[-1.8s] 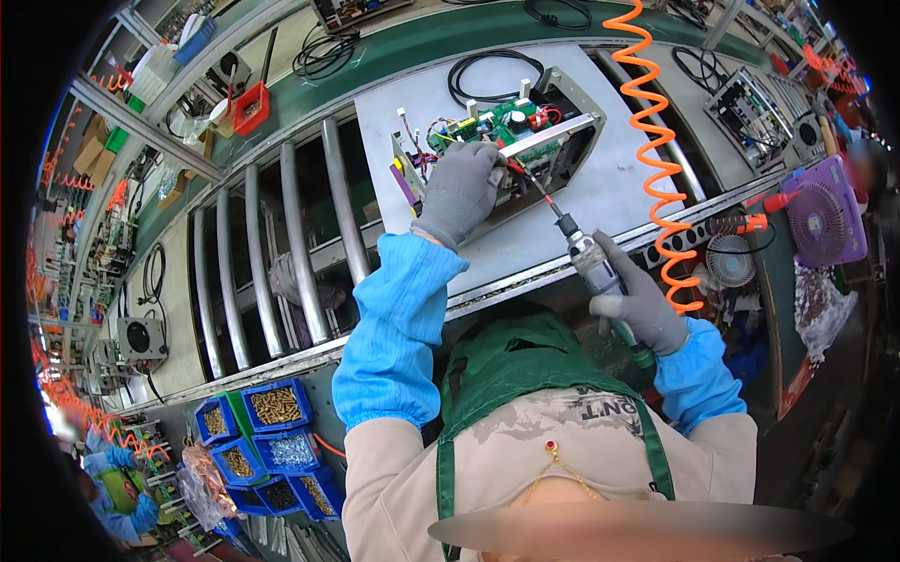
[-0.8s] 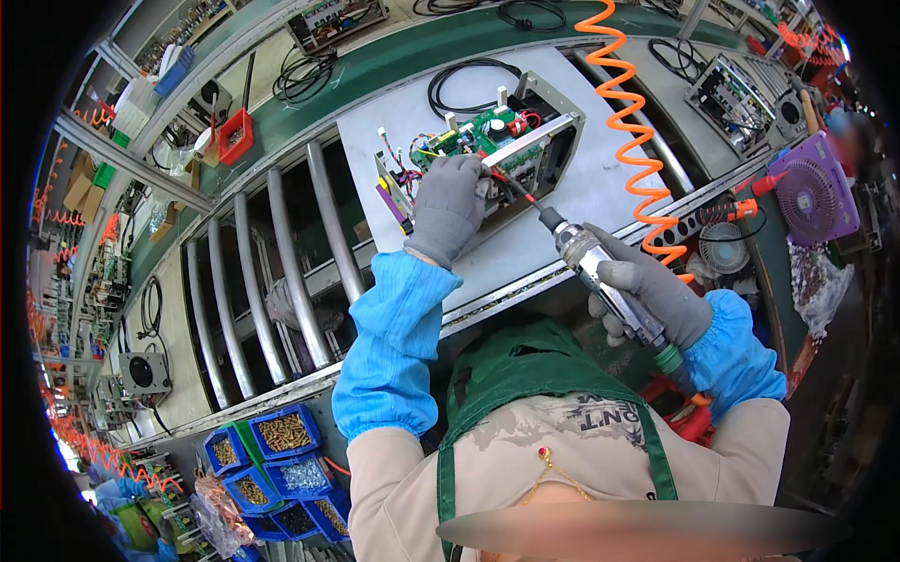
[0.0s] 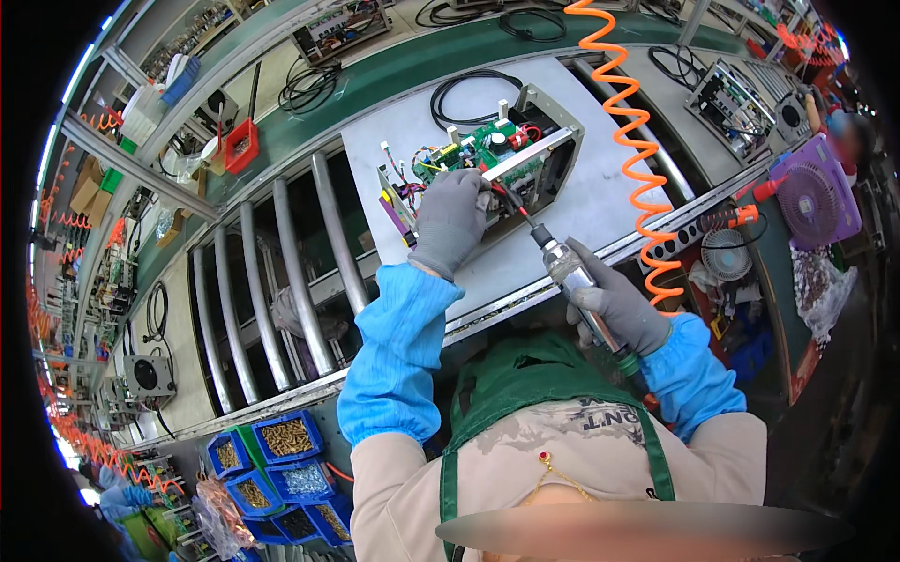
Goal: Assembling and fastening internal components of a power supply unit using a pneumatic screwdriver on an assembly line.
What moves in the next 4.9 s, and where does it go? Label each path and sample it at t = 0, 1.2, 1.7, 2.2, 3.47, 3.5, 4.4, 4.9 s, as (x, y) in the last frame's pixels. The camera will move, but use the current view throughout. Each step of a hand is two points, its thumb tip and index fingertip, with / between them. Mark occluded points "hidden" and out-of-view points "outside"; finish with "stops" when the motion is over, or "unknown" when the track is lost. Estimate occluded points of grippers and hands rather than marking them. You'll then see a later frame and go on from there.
pneumatic screwdriver: (575, 281) (566, 277) (565, 278) (565, 279) (559, 281) (559, 281) (560, 282) (662, 307)
left hand: (483, 195)/(482, 186) (474, 180)/(479, 174) (484, 195)/(479, 176) (479, 174)/(484, 172) (486, 193)/(481, 174) (486, 193)/(480, 173) (484, 193)/(480, 156) (481, 193)/(474, 165)
right hand: (576, 299)/(569, 251) (582, 311)/(566, 253) (582, 315)/(567, 250) (580, 316)/(565, 251) (570, 318)/(560, 252) (570, 318)/(560, 252) (573, 320)/(561, 254) (672, 325)/(665, 309)

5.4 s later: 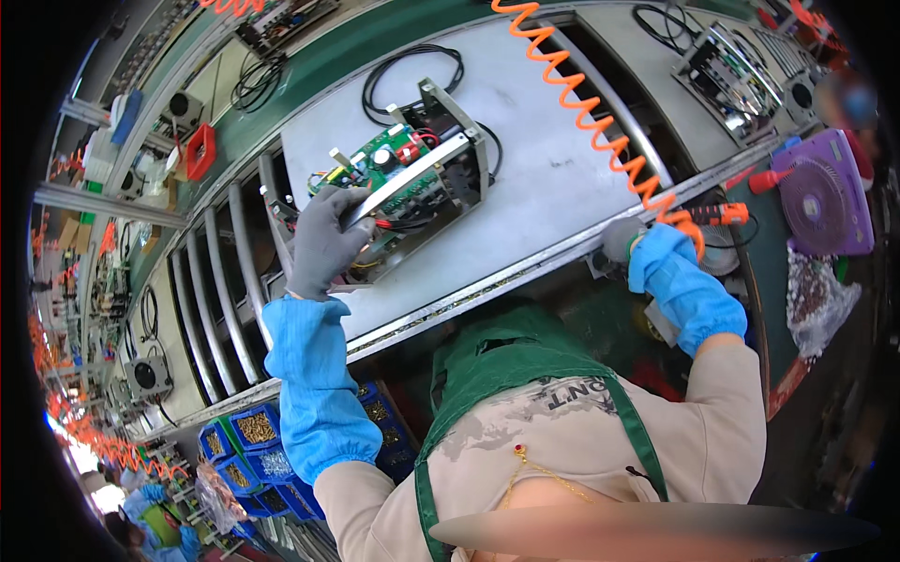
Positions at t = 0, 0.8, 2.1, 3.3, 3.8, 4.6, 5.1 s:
pneumatic screwdriver: (607, 259) hidden hidden hidden hidden (650, 280) (472, 364)
open power supply unit with black cord: (382, 185) (375, 188) (445, 169) (435, 160) stops
left hand: (368, 221)/(364, 191) (407, 184)/(395, 156) (390, 121)/(387, 109) (448, 284)/(440, 268) (535, 323)/(529, 271) (491, 342)/(487, 316) (445, 365)/(439, 354)
right hand: (596, 247)/(601, 235) (481, 163)/(481, 131) (501, 257)/(516, 253) (536, 200)/(549, 180) (511, 299)/(508, 300) (667, 290)/(665, 273) (512, 396)/(482, 355)

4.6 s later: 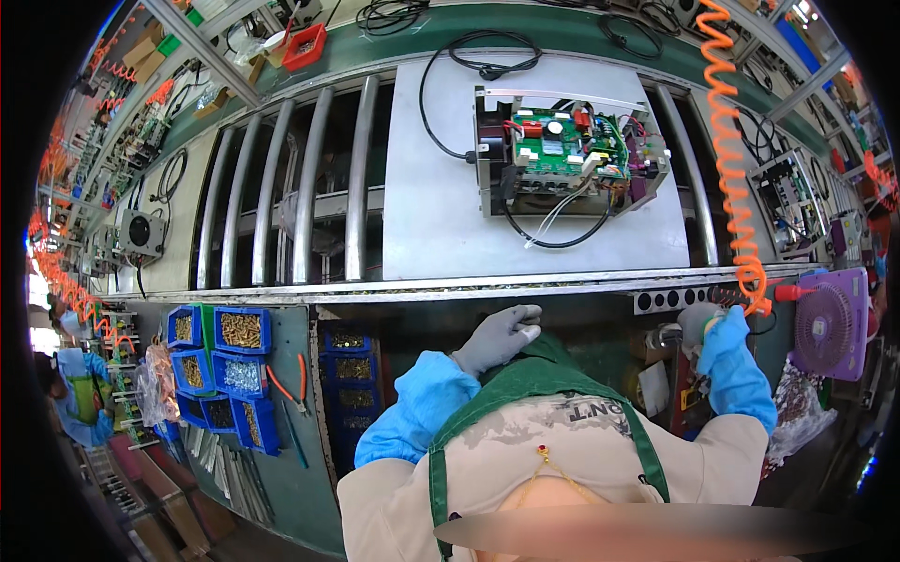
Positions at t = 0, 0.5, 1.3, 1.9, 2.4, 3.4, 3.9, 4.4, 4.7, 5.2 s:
pneumatic screwdriver: (675, 334) (522, 344) (425, 361) (424, 360) (423, 347) (405, 353) (408, 340) (406, 345) (450, 326) (616, 317)
long flat metal bar: hidden hidden hidden hidden hidden (256, 487) (256, 487) (237, 483) (230, 407) (457, 237)
small brass standoff: hidden hidden hidden hidden hidden (326, 302) (320, 287) (321, 290) (360, 246) (581, 188)
left hand: (538, 332)/(537, 310) (490, 338)/(491, 324) (240, 332)/(239, 329) (239, 333)/(238, 330) (305, 304)/(305, 288) (310, 304)/(320, 289) (260, 453)/(255, 452) (244, 478)/(245, 481) (204, 387)/(202, 380) (438, 252)/(437, 243)
right hand: (688, 348)/(689, 333) (555, 383)/(531, 339) (444, 371)/(436, 353) (437, 381)/(432, 355) (446, 389)/(425, 319) (428, 368)/(418, 323) (418, 358)/(422, 308) (416, 366)/(425, 311) (471, 360)/(463, 299) (648, 361)/(624, 297)

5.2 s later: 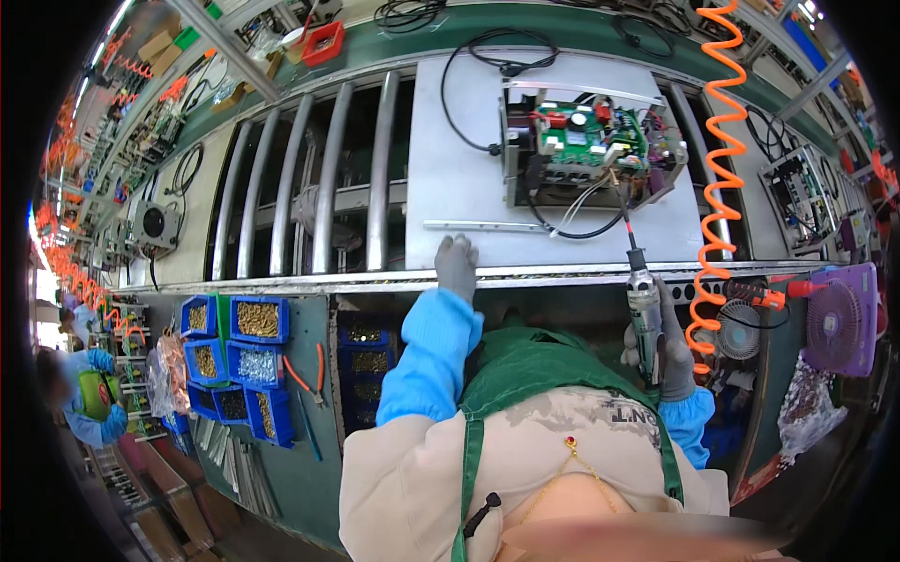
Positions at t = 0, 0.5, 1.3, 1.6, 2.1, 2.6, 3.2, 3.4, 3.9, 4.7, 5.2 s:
pneumatic screwdriver: (644, 303) (682, 296) (706, 336) (702, 328) (689, 326) (642, 288) (636, 283) (636, 280) (637, 274) (648, 281) (650, 272)
long flat metal bar: (485, 225) (489, 239) (612, 161) (596, 151) (596, 150) (598, 149) (598, 149) (598, 148) (599, 148) stops
small brass standoff: (613, 177) (661, 177) (729, 214) (723, 198) (704, 190) (622, 167) (619, 162) (621, 159) (621, 163) hidden hidden
left hand: (466, 239)/(465, 230) (492, 246)/(490, 233) (631, 172)/(646, 162) (615, 159)/(625, 146) (612, 155)/(623, 145) (597, 154)/(623, 141) (603, 156)/(624, 145) (605, 155)/(627, 145) (572, 162)/(585, 131) (547, 161)/(528, 123) (266, 333)/(257, 333)
right hand: (676, 345)/(650, 286) (721, 330)/(690, 278) (732, 353)/(718, 313) (728, 370)/(713, 310) (710, 378)/(699, 306) (649, 332)/(648, 274) (638, 319)/(642, 266) (639, 313)/(649, 263) (657, 302)/(644, 259) (670, 298)/(638, 285) (675, 293)/(639, 283)

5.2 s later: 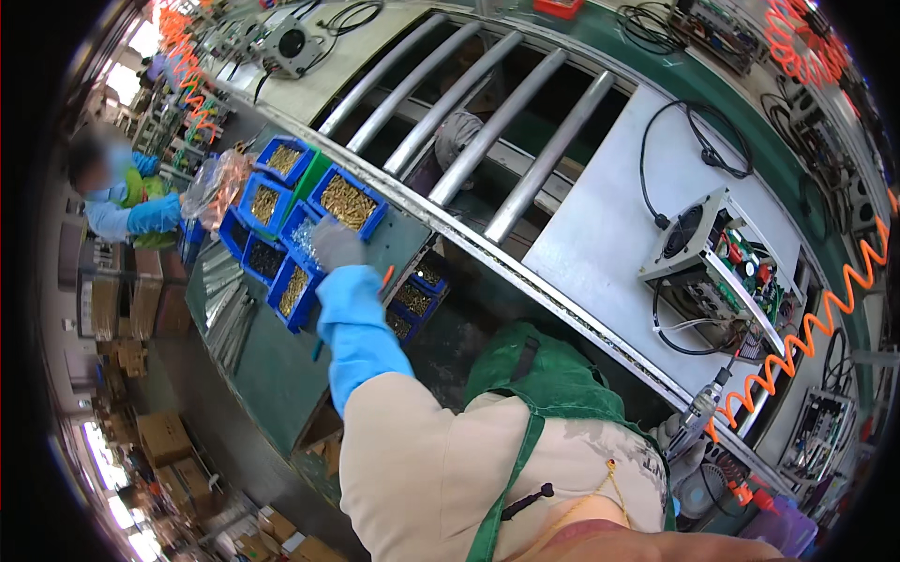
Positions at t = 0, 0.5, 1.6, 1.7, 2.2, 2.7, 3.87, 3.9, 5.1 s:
pneumatic screwdriver: (697, 414) (690, 421) (685, 407) (684, 408) (686, 406) (685, 407) (688, 407) (686, 406) (652, 400)
left hand: (341, 230)/(332, 223) (318, 241)/(311, 238) (743, 295)/(745, 291) (742, 297)/(745, 296) (736, 293)/(739, 290) (732, 303)/(739, 295) (717, 284)/(747, 225) (705, 277)/(730, 219) (676, 265)/(696, 243)
right hand: (702, 443)/(683, 415) (696, 448)/(685, 415) (682, 441)/(693, 394) (682, 442)/(693, 394) (682, 439)/(695, 392) (679, 439)/(694, 394) (672, 435)/(698, 398) (673, 433)/(697, 397) (672, 431)/(641, 390)

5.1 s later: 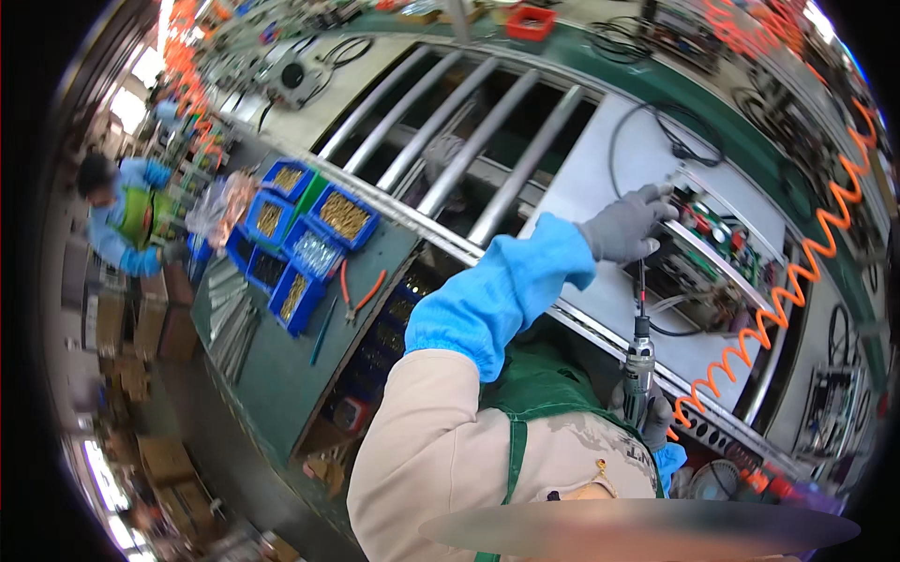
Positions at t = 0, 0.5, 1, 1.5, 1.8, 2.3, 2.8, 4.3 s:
pneumatic screwdriver: (638, 374) (563, 327) (546, 323) (531, 314) (534, 317) (522, 311) (549, 315) (631, 352)
small brass standoff: hidden hidden hidden (482, 220) (486, 222) (462, 213) (504, 210) (681, 250)
left hand: (644, 238)/(661, 215) (343, 224)/(341, 220) (336, 213)/(331, 205) (465, 211)/(470, 204) (477, 212)/(483, 208) (436, 219)/(438, 195) (319, 252)/(321, 252) (683, 215)/(683, 220)
right hand: (663, 401)/(627, 367) (601, 349)/(565, 327) (579, 349)/(550, 325) (527, 360)/(544, 296) (531, 365)/(550, 297) (531, 356)/(533, 296) (553, 358)/(563, 300) (612, 375)/(647, 346)

